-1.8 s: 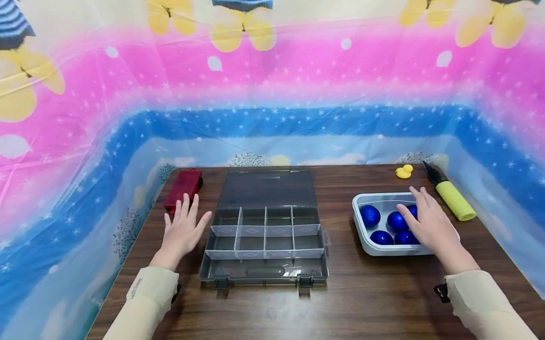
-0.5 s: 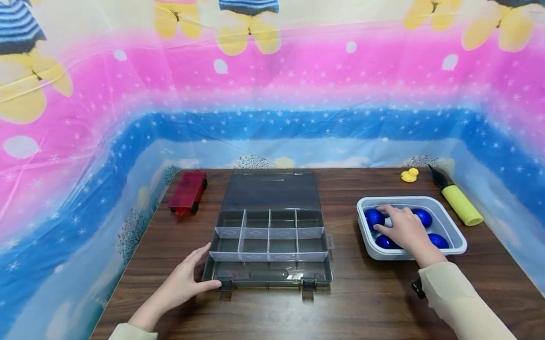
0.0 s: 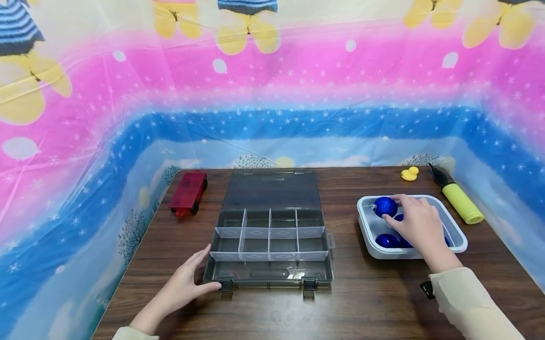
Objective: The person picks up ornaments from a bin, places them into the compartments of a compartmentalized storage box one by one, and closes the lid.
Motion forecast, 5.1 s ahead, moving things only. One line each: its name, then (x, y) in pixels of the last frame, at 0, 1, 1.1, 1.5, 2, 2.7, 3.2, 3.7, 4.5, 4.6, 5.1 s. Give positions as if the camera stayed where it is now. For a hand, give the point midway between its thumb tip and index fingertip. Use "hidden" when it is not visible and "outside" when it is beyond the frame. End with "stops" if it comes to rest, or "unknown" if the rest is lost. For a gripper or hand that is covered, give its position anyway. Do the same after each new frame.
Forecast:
blue ball ornament: (386, 208) (322, 211) (319, 213) (315, 215) (311, 218) (307, 222) stops
right hand: (377, 205) (317, 208) (313, 210) (307, 211) (304, 214) (307, 214) (339, 211) (380, 228) (372, 236) (371, 236) (374, 225)

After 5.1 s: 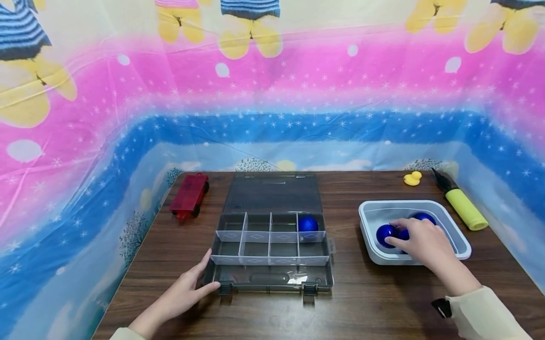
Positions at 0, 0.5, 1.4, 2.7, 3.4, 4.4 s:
blue ball ornament: (388, 236) (382, 221) (331, 232) (310, 247) stops
right hand: (376, 229) (372, 216) (323, 228) (311, 237) (357, 228) (390, 225)

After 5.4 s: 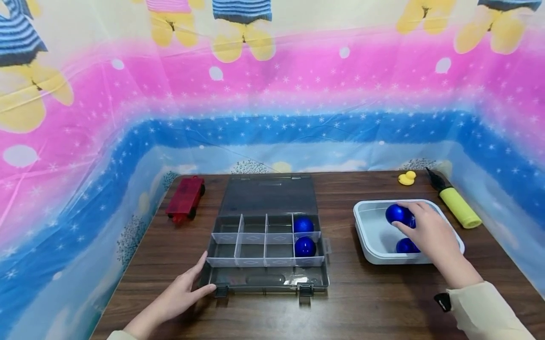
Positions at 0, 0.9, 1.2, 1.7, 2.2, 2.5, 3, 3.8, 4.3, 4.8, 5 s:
blue ball ornament: (398, 215) (356, 194) (335, 193) (302, 203) (283, 211) (277, 216) (276, 222) (282, 227) stops
right hand: (385, 211) (345, 191) (325, 190) (293, 198) (275, 204) (270, 210) (269, 217) (275, 211) (305, 212) (351, 224) (374, 226)

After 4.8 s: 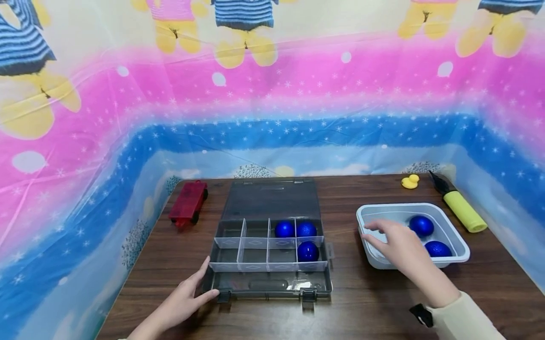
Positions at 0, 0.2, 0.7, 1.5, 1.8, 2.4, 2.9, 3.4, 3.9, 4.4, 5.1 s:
blue ball ornament: (438, 249) (438, 249) (438, 249) (431, 249) (431, 247) (420, 226) (384, 212) (357, 210) (317, 210) (288, 205) (249, 212)
right hand: (353, 228) (378, 230) (411, 239) (417, 243) (417, 242) (405, 220) (373, 210) (349, 209) (310, 208) (282, 202) (242, 207)

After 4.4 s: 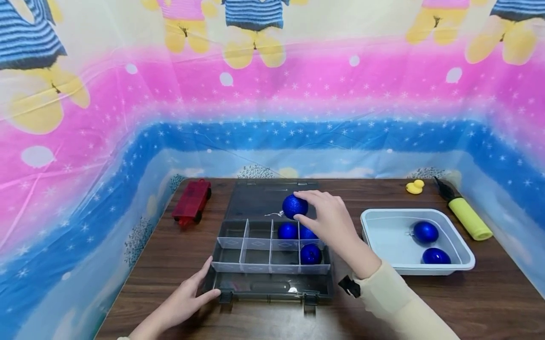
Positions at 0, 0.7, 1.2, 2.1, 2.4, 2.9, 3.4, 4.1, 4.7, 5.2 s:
blue ball ornament: (295, 207) (254, 213) (237, 219) (232, 230) stops
right hand: (288, 204) (246, 207) (231, 214) (229, 223) (230, 223) (238, 224) (263, 221) (310, 228) (382, 227) (418, 240)

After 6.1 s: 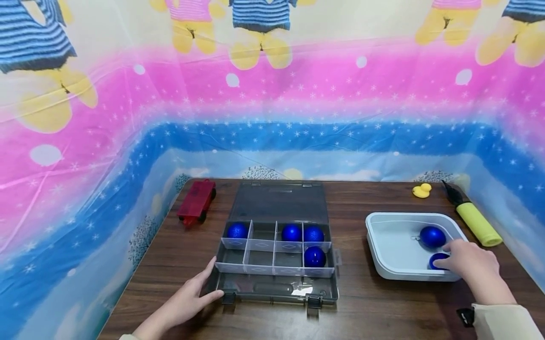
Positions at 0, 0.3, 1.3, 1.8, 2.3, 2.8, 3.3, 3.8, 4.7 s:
blue ball ornament: (439, 262) (440, 261) (395, 223) (351, 228) (317, 238) (296, 247) (289, 253) (289, 257) (290, 259)
right hand: (425, 255) (424, 254) (383, 218) (342, 224) (308, 234) (287, 240) (278, 244) (278, 248) (329, 232)

